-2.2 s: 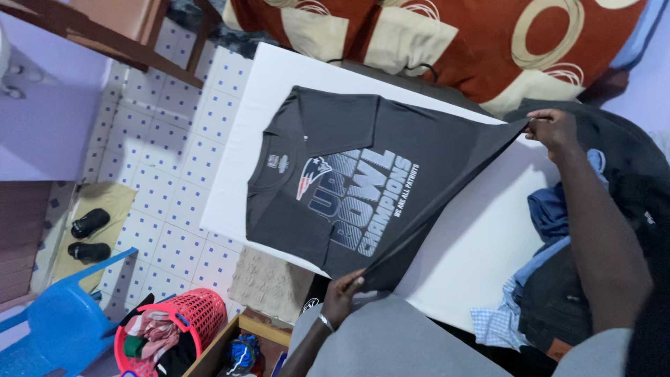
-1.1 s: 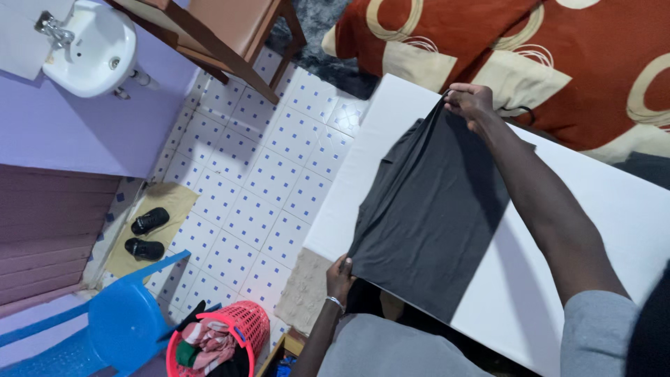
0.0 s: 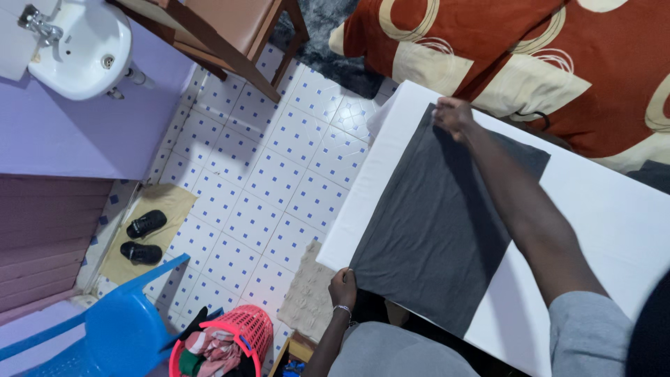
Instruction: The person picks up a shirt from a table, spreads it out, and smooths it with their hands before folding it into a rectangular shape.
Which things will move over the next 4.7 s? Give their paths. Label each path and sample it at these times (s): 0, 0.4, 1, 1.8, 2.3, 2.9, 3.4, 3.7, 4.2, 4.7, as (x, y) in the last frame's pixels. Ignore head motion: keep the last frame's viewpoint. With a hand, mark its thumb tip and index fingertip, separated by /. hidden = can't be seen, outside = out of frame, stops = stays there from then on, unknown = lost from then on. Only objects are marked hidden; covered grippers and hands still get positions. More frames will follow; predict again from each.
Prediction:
dark gray printed T-shirt: (445, 218) (443, 217) (433, 221) (444, 216) (447, 218) (449, 211) (449, 209) (452, 209) stops
left hand: (350, 268)/(351, 269) (359, 266)/(354, 273) (364, 272)/(350, 269) (350, 269)/(343, 270) (376, 232)/(368, 228) (376, 208)/(370, 211) (397, 188)/(389, 188) (395, 180)/(389, 182) (414, 164)/(404, 166) (417, 144)/(409, 147)
right hand: (434, 113)/(436, 100) (465, 182)/(471, 173) (458, 309)/(472, 312) (462, 321)/(467, 325) (460, 313)/(472, 301) (445, 292)/(464, 271) (452, 280)/(480, 262) (471, 267)/(498, 256) (472, 265)/(504, 253) (474, 260)/(504, 249)

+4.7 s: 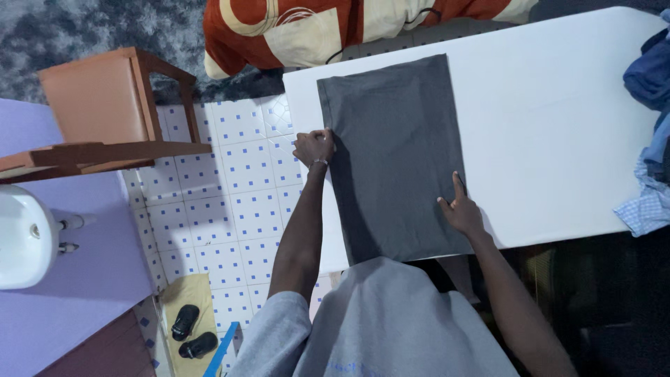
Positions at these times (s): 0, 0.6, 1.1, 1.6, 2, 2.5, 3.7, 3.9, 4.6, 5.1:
left hand: (328, 130)/(324, 135) (330, 109)/(324, 115) (323, 96)/(319, 101) (321, 73)/(316, 78) (315, 70)/(313, 76) (341, 66)/(340, 71) (396, 95)/(391, 67) (371, 94)/(361, 66) (385, 126)/(373, 101) (354, 136)/(332, 118)
right hand: (440, 199)/(460, 171) (435, 141)/(451, 119) (440, 109)/(452, 87) (450, 45)/(445, 41) (454, 39)/(456, 42) (425, 49)/(431, 36) (403, 81)/(410, 56) (421, 78)/(431, 50) (404, 122)/(417, 99) (442, 127)/(456, 104)

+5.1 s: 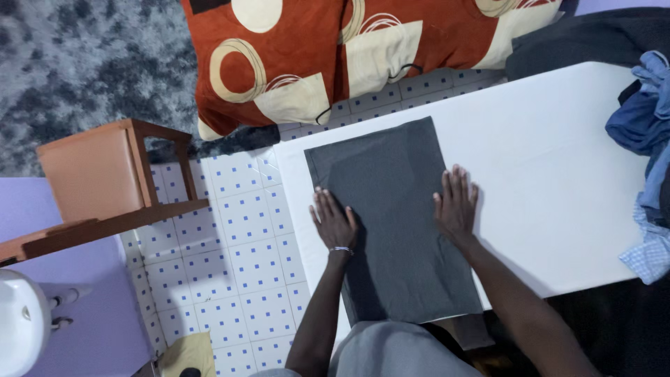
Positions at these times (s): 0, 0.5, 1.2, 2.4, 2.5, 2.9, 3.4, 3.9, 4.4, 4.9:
left hand: (347, 207)/(324, 190) (365, 184)/(346, 164) (382, 229)/(364, 208) (409, 290)/(397, 267) (408, 294)/(394, 270) (380, 308)/(358, 289) (364, 330)/(348, 309) (406, 310)/(400, 287) (419, 343)/(416, 319) (408, 338)/(399, 315)
right hand: (434, 194)/(445, 171) (399, 182)/(413, 156) (396, 226)/(401, 201) (416, 289)/(424, 263) (422, 290)/(432, 264) (455, 299)/(466, 273) (476, 308)/(485, 284) (418, 308)/(418, 282) (423, 346)/(418, 317) (429, 350)/(425, 328)

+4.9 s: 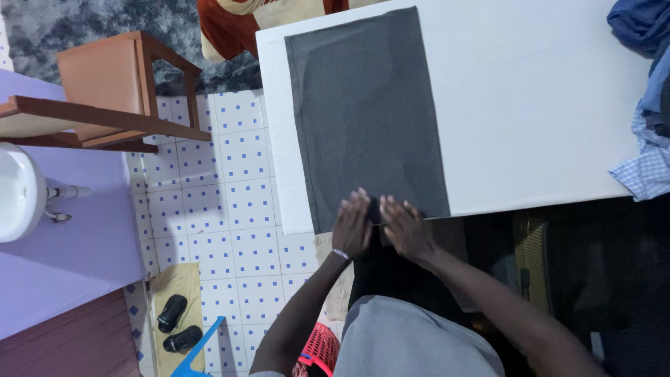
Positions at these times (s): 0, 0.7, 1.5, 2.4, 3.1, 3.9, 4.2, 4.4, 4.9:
left hand: (369, 222)/(361, 197) (342, 195)/(319, 177) (333, 205)/(315, 185) (371, 73)/(362, 44) (324, 45)/(305, 25) (314, 51)/(288, 35) (334, 105)/(316, 83) (330, 123)/(311, 101) (360, 156)/(345, 133)
right hand: (386, 231)/(383, 207) (404, 186)/(417, 161) (433, 191)/(442, 163) (376, 55)/(383, 31) (370, 36)/(386, 8) (388, 30)/(405, 2) (383, 91)/(395, 63) (399, 111)/(413, 84) (387, 146)/(392, 120)

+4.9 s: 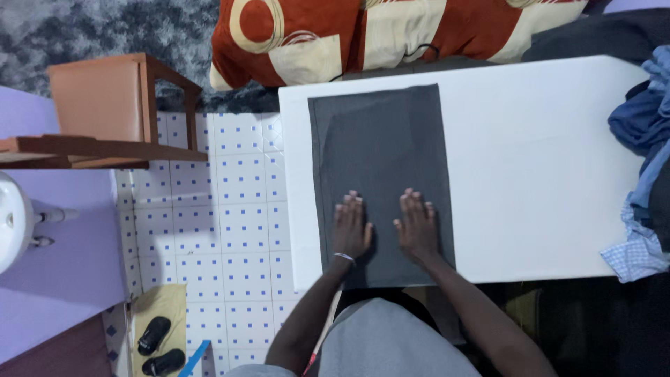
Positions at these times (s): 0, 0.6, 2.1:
left hand: (369, 223)/(355, 199) (352, 253)/(340, 230) (399, 300)/(408, 275)
right hand: (397, 221)/(404, 196) (408, 252)/(419, 228) (465, 345)/(466, 331)

